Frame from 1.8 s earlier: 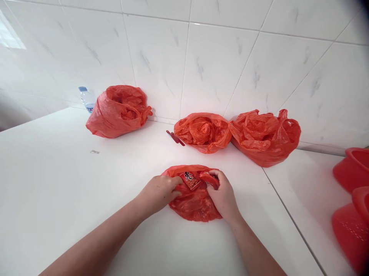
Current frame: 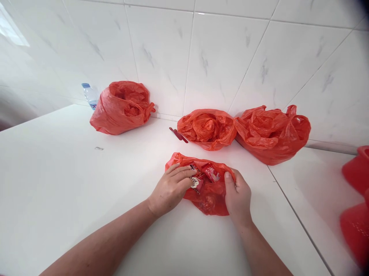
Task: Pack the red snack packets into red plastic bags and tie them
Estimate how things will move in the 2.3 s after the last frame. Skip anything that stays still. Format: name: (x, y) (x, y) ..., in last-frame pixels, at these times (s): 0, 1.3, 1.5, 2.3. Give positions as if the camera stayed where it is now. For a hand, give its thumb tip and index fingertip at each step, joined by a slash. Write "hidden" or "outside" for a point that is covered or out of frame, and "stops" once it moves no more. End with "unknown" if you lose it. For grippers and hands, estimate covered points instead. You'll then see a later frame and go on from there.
red plastic bag with snack packets: (205, 190) (199, 192) stops
left hand: (187, 182)/(191, 187) (189, 181)/(197, 181) (195, 190)/(201, 181) (200, 188)/(198, 174)
right hand: (228, 173)/(221, 171) (205, 185)/(204, 193) (206, 182)/(206, 189) (203, 189)/(206, 194)

